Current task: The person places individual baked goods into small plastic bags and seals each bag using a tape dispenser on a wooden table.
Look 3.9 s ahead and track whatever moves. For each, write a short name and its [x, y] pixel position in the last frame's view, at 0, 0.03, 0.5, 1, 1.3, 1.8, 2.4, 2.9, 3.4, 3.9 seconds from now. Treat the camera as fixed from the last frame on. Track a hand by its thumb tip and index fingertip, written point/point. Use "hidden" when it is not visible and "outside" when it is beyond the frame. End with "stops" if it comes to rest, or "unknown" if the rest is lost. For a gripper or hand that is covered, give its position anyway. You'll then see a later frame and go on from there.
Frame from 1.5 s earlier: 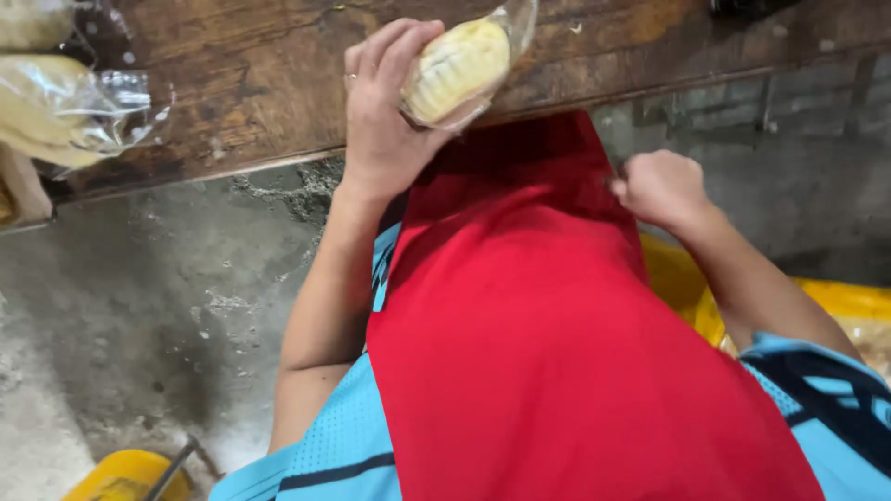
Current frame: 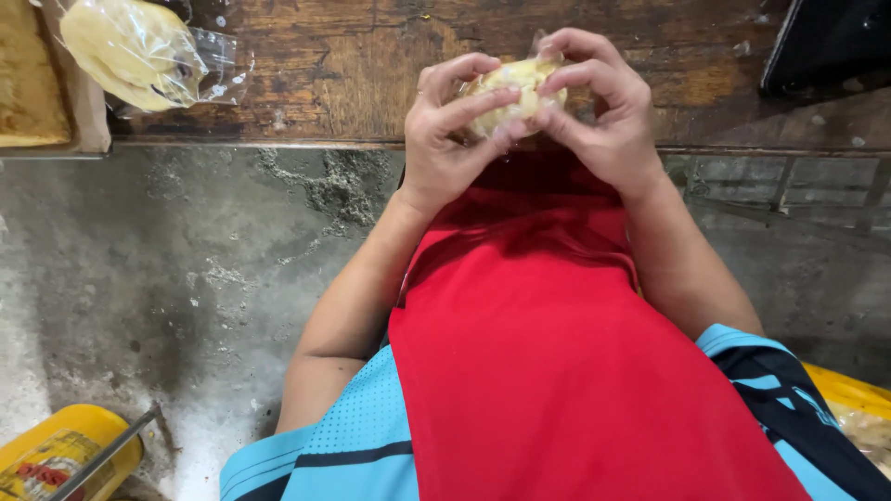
pale bun in clear plastic bag: [512, 96] [513, 96] [521, 99] [510, 111] [541, 101] [527, 91] [535, 91] [537, 93] [558, 54] [521, 98]
strip of clear tape: hidden hidden hidden hidden hidden outside [578, 112] hidden hidden hidden
left hand: [521, 131]/[514, 92] [519, 124]/[514, 91] [507, 100]/[530, 83] [499, 151]/[511, 124] [522, 140]/[532, 119] [515, 127]/[519, 103] [525, 132]/[533, 109] [528, 135]/[553, 76] [526, 156]/[461, 8] [523, 133]/[508, 49]
right hand: [538, 116]/[546, 94] [536, 109]/[546, 93] [552, 88]/[547, 83] outside outside [866, 133]/[862, 137] [593, 106]/[593, 124] [559, 120]/[587, 101] [545, 103]/[549, 52] [574, 87]/[586, 57]

